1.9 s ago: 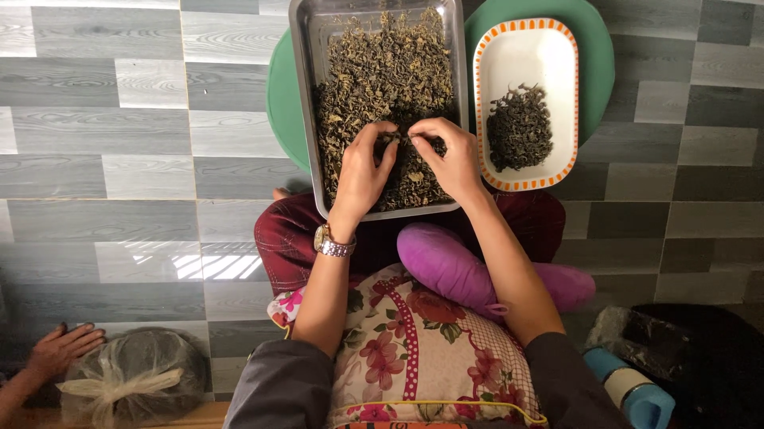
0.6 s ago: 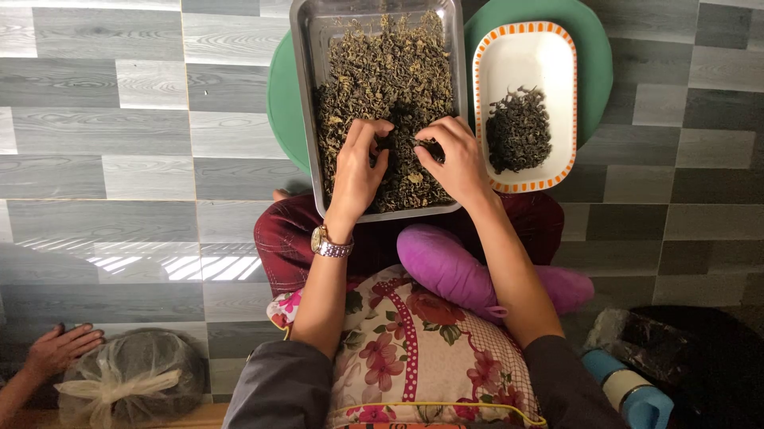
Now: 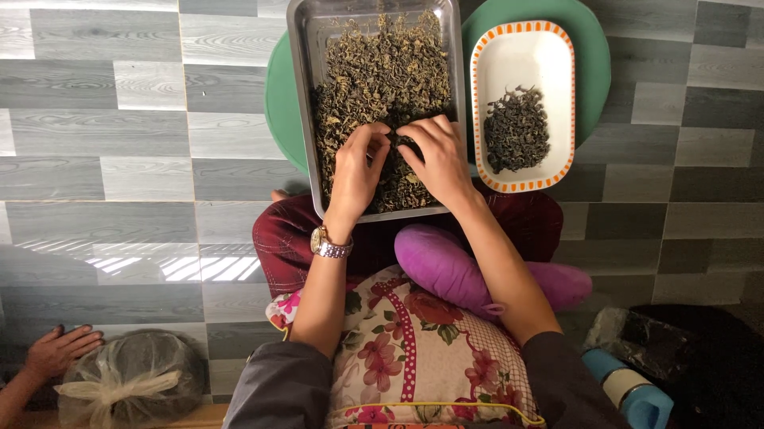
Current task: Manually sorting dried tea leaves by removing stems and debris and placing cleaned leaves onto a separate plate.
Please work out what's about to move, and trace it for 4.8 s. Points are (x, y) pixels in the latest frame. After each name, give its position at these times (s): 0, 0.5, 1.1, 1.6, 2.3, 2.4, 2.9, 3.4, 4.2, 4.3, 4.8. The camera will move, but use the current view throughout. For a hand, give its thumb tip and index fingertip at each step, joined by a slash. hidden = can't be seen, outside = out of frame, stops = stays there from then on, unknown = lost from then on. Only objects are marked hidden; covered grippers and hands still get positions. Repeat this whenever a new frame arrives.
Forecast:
small dried tea leaf piece: hidden (399, 140) (400, 141) (402, 142) (415, 146) (416, 145) hidden hidden hidden hidden hidden
left hand: (388, 148)/(385, 128) (396, 155)/(390, 133) (400, 150)/(397, 133) (400, 147)/(394, 139) (394, 141)/(393, 133) (391, 140)/(390, 132) (380, 135)/(378, 129) (382, 137)/(378, 134) (404, 164)/(395, 132) (403, 163)/(396, 132) (403, 157)/(394, 131)
right hand: (399, 148)/(402, 130) (402, 145)/(402, 136) (409, 144)/(406, 135) (409, 145)/(404, 136) (423, 134)/(408, 133) (428, 130)/(410, 132) (534, 97)/(516, 108) (469, 127)/(471, 121) (417, 159)/(418, 136) (416, 157)/(416, 135) (412, 154)/(415, 131)

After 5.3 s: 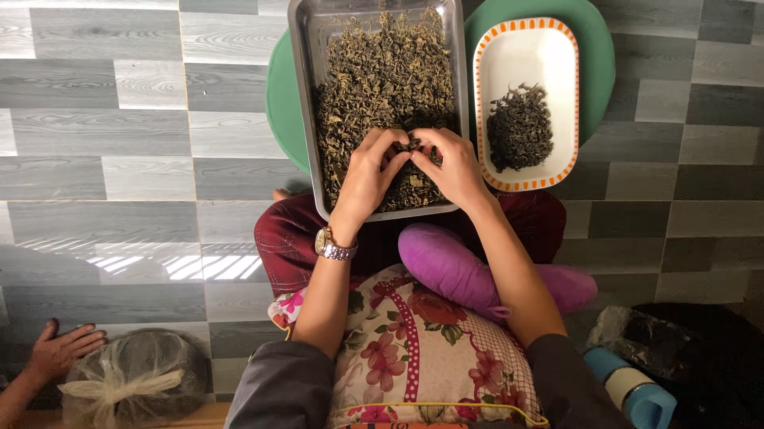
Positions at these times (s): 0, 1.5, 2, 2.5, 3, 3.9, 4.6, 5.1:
left hand: (409, 157)/(404, 139) (399, 152)/(397, 128) (402, 151)/(395, 124) (410, 160)/(399, 130) (387, 138)/(378, 125) (393, 153)/(390, 142) (386, 141)/(387, 134) (403, 158)/(397, 143)
right hand: (413, 154)/(414, 133) (424, 138)/(410, 130) (421, 139)/(407, 136) (411, 153)/(405, 145) (551, 103)/(539, 106) (414, 160)/(420, 148) (423, 144)/(418, 137) (433, 141)/(424, 140)

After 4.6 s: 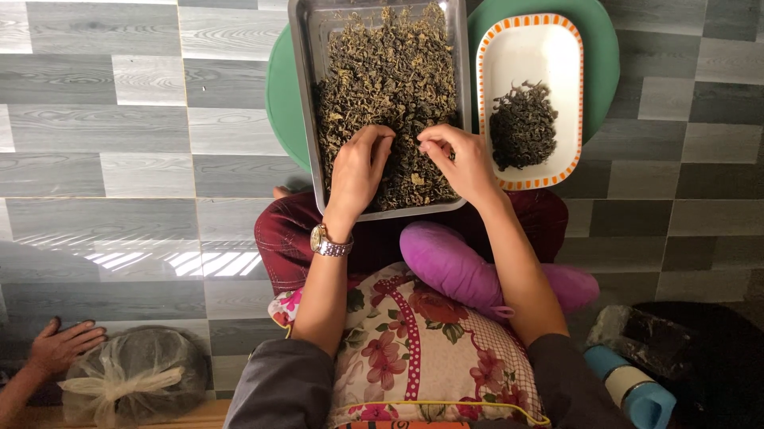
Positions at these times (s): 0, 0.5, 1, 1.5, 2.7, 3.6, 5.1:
left hand: (388, 140)/(389, 133) (405, 157)/(399, 142) (411, 163)/(403, 146) (406, 158)/(410, 146) (413, 154)/(412, 143) (440, 142)/(438, 136) (472, 144)/(472, 140)
right hand: (425, 143)/(420, 136) (436, 140)/(426, 139) (528, 102)/(511, 113) (491, 108)/(483, 112) (430, 160)/(430, 151) (463, 129)/(462, 124) (486, 150)/(484, 146)

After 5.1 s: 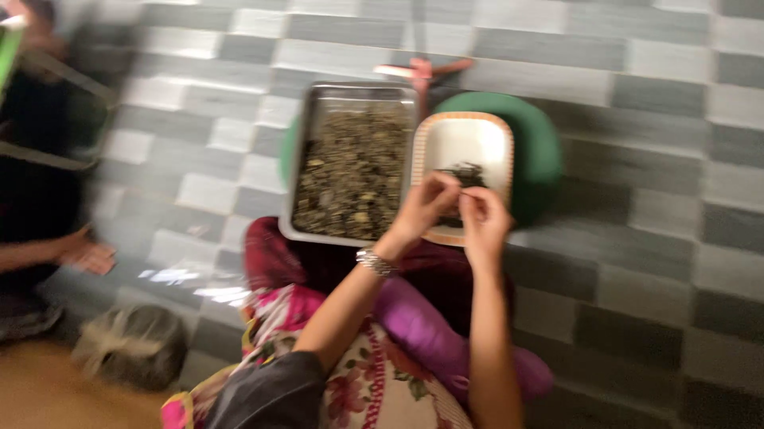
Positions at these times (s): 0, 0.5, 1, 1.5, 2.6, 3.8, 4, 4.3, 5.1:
small dried tea leaf piece: (461, 188) (462, 197) (436, 197) hidden (430, 193) (434, 196) (430, 198) hidden hidden
left hand: (453, 189)/(456, 187) (458, 201)/(458, 195) (433, 193)/(433, 190) (413, 181)/(413, 180) (427, 192)/(426, 189) (429, 202)/(424, 194) (432, 203)/(418, 194) (410, 190)/(399, 183) (396, 198)/(395, 172)
right hand: (466, 197)/(467, 194) (465, 206)/(468, 200) (436, 201)/(438, 193) (454, 192)/(455, 187) (431, 196)/(435, 191) (439, 200)/(441, 199) (437, 201)/(438, 199) (467, 193)/(468, 189) (421, 199)/(425, 179)

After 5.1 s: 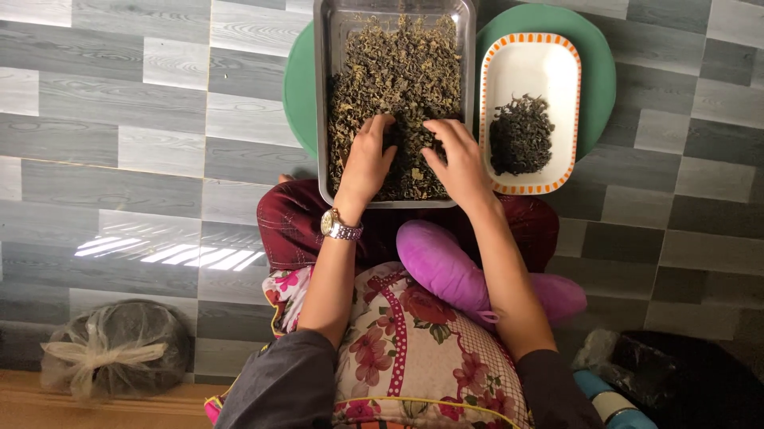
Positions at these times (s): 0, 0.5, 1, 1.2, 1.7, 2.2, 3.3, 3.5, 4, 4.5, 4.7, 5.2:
left hand: (393, 149)/(391, 118) (403, 143)/(401, 117) (412, 146)/(410, 114) (415, 146)/(416, 112) (411, 139)/(412, 116) (418, 138)/(416, 125) (416, 137)/(414, 131) (417, 139)/(416, 130) (404, 129)/(412, 126) (398, 134)/(410, 124) (401, 138)/(409, 122) (402, 132)/(404, 122)
right hand: (423, 148)/(428, 124) (421, 145)/(420, 123) (426, 141)/(431, 125) (429, 140)/(434, 128) (428, 141)/(432, 130) (427, 141)/(429, 130) (426, 141)/(428, 135) (424, 142)/(427, 132) (425, 141)/(423, 135) (434, 136)/(434, 133) (440, 133)/(440, 131) (431, 144)/(432, 135)

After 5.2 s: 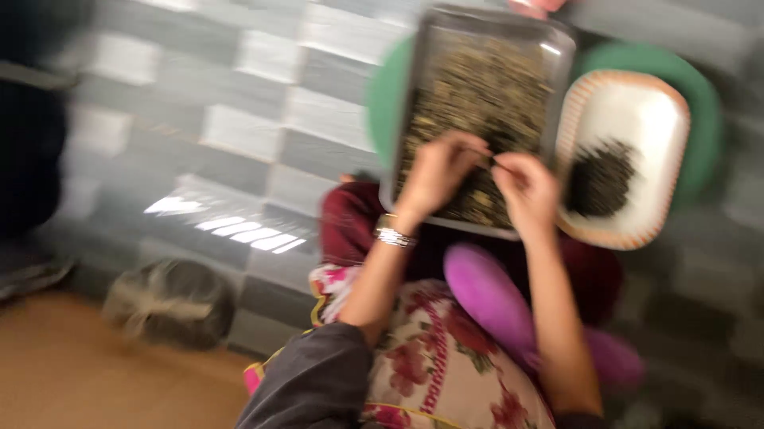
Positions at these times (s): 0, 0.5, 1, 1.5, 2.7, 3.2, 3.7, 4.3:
left hand: (476, 153)/(479, 144) (494, 161)/(480, 158) (516, 194)/(502, 176) (532, 201)/(514, 160) (491, 178)/(495, 164) (489, 181)/(494, 149) (494, 180)/(497, 156) (506, 176)/(505, 161)
right hand: (499, 170)/(501, 161) (521, 166)/(518, 168) (535, 159)/(514, 166) (589, 162)/(580, 168) (497, 181)/(502, 162) (499, 178)/(505, 163) stops

